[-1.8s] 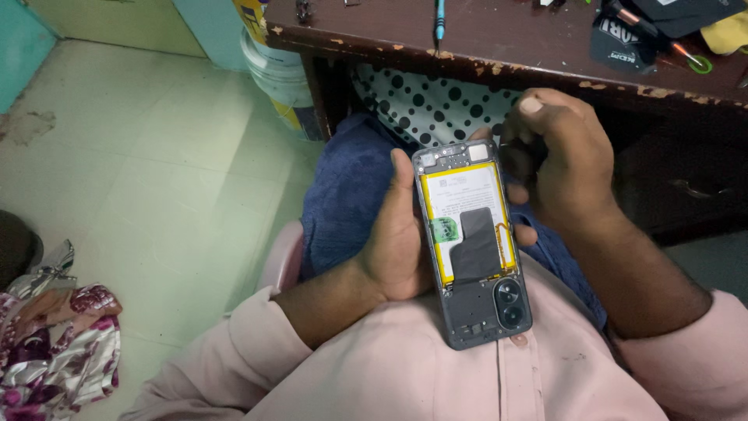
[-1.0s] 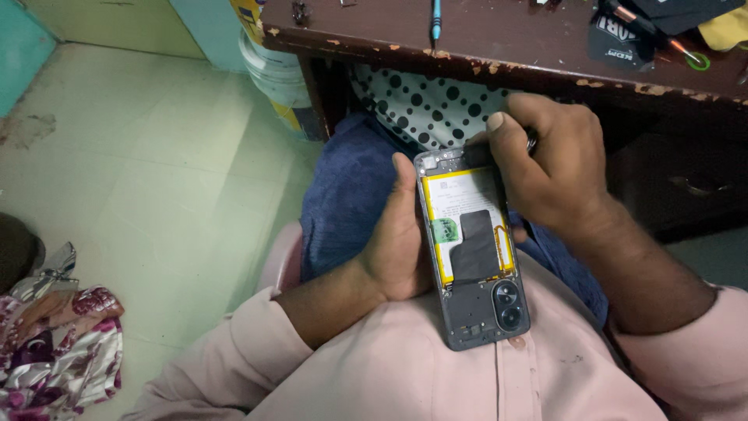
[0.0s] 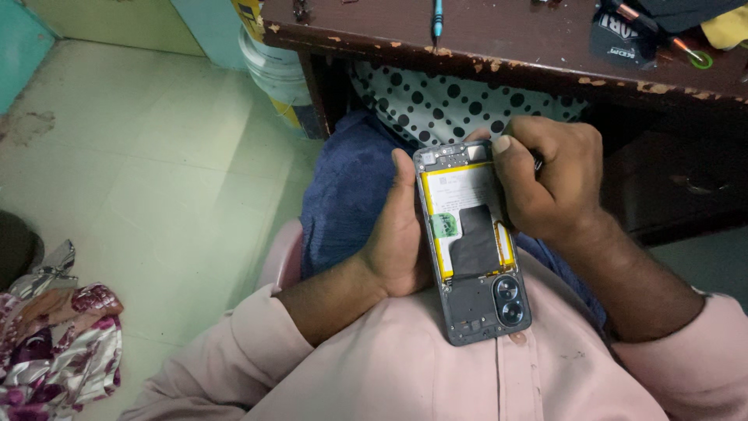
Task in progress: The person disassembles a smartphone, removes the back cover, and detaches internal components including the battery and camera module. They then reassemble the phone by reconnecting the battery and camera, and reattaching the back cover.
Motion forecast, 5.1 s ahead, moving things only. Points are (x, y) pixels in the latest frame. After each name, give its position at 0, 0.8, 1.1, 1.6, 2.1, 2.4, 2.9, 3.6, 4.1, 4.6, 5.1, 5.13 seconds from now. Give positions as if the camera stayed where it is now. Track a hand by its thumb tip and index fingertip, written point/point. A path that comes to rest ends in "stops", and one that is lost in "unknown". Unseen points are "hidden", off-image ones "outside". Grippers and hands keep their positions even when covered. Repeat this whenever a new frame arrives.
black glue tube: (535, 163) (539, 182) (542, 191) (545, 202) (550, 211) (551, 218) (554, 230) (554, 232) (543, 229) (554, 220) (547, 237) (548, 237)
left hand: (389, 149)/(486, 139) (391, 148)/(486, 137) (391, 149)/(484, 139) (391, 149)/(483, 139) (391, 148)/(483, 137) (390, 147)/(484, 137) (390, 148)/(483, 139) (401, 149)/(481, 137) (398, 150)/(481, 137) (432, 165)/(476, 140) (438, 166)/(479, 144) (438, 166)/(480, 144)
right hand: (504, 136)/(515, 167) (506, 160)/(521, 188) (510, 167)/(521, 194) (514, 178)/(527, 204) (518, 189)/(526, 216) (518, 195)/(530, 223) (523, 207)/(533, 231) (567, 208)/(558, 228) (550, 193)/(544, 219) (516, 199)/(525, 226) (517, 212)/(526, 236) (516, 212)/(526, 236)

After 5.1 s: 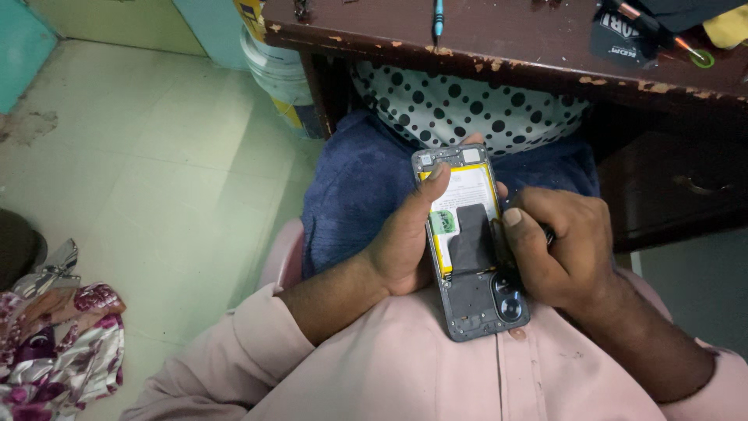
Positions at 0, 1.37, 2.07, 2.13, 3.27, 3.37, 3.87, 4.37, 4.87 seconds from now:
smartphone with yellow-edged battery: (470, 241) (469, 241) (459, 231) (457, 230) (448, 217) (447, 216) (444, 211) (449, 189) (500, 206)
black glue tube: (547, 234) (558, 264) (560, 271) (562, 270) (568, 268) (568, 267) (574, 253) (540, 221) (551, 215)
left hand: (438, 164)/(479, 142) (432, 157)/(477, 140) (402, 152)/(457, 134) (399, 151)/(455, 133) (385, 147)/(433, 123) (382, 148)/(431, 124) (377, 145)/(425, 120) (444, 167)/(447, 143) (366, 151)/(488, 142)
right hand: (515, 210)/(525, 233) (526, 242)/(534, 262) (525, 250)/(529, 268) (528, 249)/(528, 263) (538, 250)/(537, 263) (539, 249)/(540, 264) (586, 210)/(565, 247) (541, 184)/(528, 198) (590, 148)/(569, 158)

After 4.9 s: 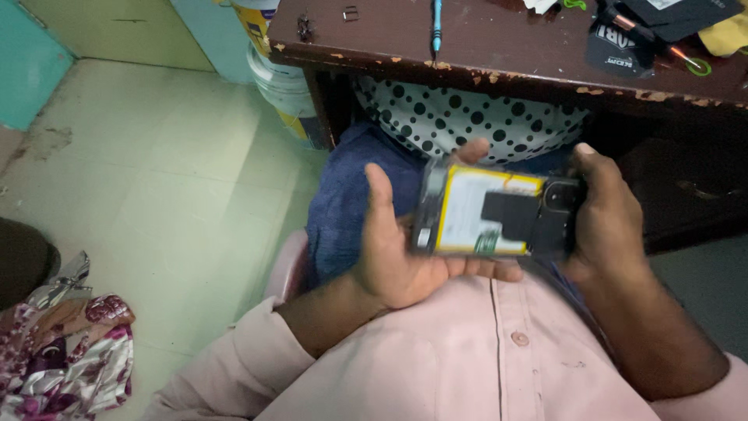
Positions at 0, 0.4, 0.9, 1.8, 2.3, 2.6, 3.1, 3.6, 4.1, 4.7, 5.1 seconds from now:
smartphone with yellow-edged battery: (497, 213) (453, 260) stops
black glue tube: (548, 221) (558, 215) (564, 223) (585, 211) (584, 216) (583, 219) (587, 217) (582, 228) (580, 237) (594, 235) (591, 241)
left hand: (364, 162)/(483, 151) (456, 212)/(508, 208) (464, 215)/(520, 209) (464, 220)/(523, 210) (467, 215)/(523, 208) (464, 217)/(527, 206) (467, 216)/(524, 211) (465, 213)/(520, 205) stops
right hand: (585, 154)/(565, 164) (581, 172)/(556, 194) (594, 182)/(565, 211) (552, 181)/(561, 217) (576, 186)/(576, 223) (546, 201)/(547, 221) (554, 191)/(549, 217) (546, 200)/(558, 233) (546, 212)/(552, 238) (559, 213)/(553, 237) (559, 219)/(553, 240)

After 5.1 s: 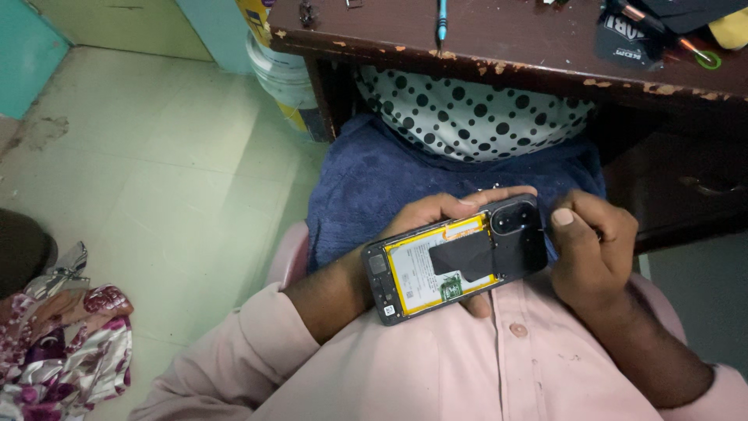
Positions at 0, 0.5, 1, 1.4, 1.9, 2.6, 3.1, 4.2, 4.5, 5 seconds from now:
smartphone with yellow-edged battery: (456, 258) (453, 252) (451, 251) (452, 250) (451, 249) (449, 245) (444, 226) (455, 213) (462, 211) (462, 210)
black glue tube: (597, 235) (596, 241) (594, 245) (599, 243) (587, 246) (586, 247) (591, 147) (575, 46) stops
left hand: (468, 204)/(525, 197) (466, 197)/(519, 186) (461, 194)/(513, 179) (460, 192)/(513, 178) (457, 194)/(513, 176) (452, 190)/(508, 173) (438, 173)/(489, 183) (437, 169)/(502, 167) (430, 162)/(500, 162) (424, 147)/(506, 159)
right hand: (565, 213)/(558, 235) (564, 222)/(560, 241) (563, 223)/(561, 246) (564, 220)/(560, 243) (554, 225)/(552, 246) (554, 231)/(553, 244) (581, 159)/(591, 129) (543, 67)/(592, 1) (558, 66)/(602, 6) (493, 117)/(499, 58)

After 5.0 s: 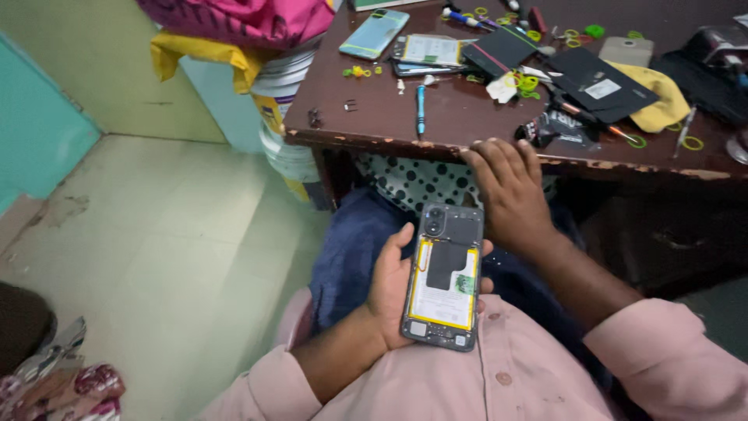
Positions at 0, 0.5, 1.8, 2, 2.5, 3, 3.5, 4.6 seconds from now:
smartphone with yellow-edged battery: (444, 277) (447, 273) (432, 266) (439, 254) (437, 246) (436, 248) (410, 259) (421, 278)
black phone back cover with white sticker: (600, 84) (600, 84) (656, 92) (517, 173) (431, 246) (431, 247) (409, 260) (421, 279)
left hand: (408, 223)/(478, 232) (411, 222)/(481, 233) (387, 220)/(457, 228) (389, 224)/(437, 222) (387, 229)/(437, 224) (388, 229)/(435, 219) (376, 215)/(400, 208) (391, 243)/(396, 264)
right hand: (467, 194)/(467, 149) (487, 188)/(488, 143) (628, 117)/(634, 97) (521, 232)/(525, 191) (443, 302)/(453, 235) (445, 302)/(452, 236) (448, 267)/(454, 238) (436, 297)/(440, 276)

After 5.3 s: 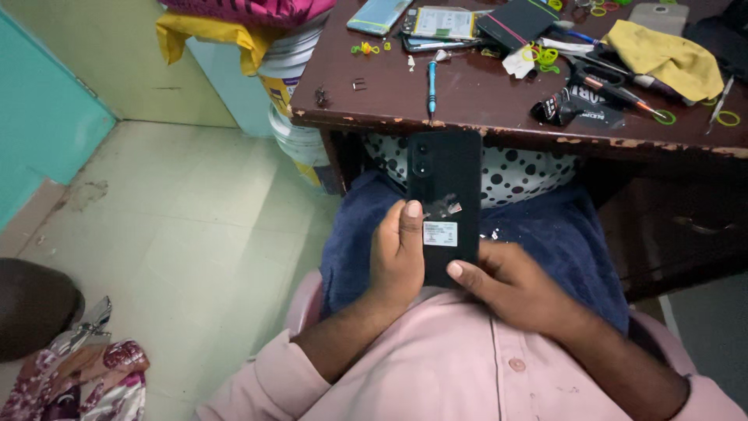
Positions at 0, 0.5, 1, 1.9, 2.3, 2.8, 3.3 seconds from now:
smartphone with yellow-edged battery: (444, 208) (417, 232) (428, 248) (398, 236) (395, 236) (417, 270) (476, 273)
black phone back cover with white sticker: (444, 208) (415, 232) (428, 248) (394, 236) (386, 236) (415, 270) (476, 273)
green rubber band: hidden hidden hidden (422, 238) (469, 266) (503, 282) (476, 259)
left hand: (414, 206)/(425, 226) (424, 215)/(418, 203) (442, 221)/(440, 212) (378, 201)/(402, 219) (413, 222)/(414, 226) (412, 219)/(441, 243) (473, 288)/(471, 249)
right hand: (457, 265)/(446, 267) (428, 308)/(458, 303) (549, 65)/(551, 55) (439, 241)/(447, 238) (513, 254)/(480, 270) (468, 365)/(499, 209) (456, 312)/(461, 205)

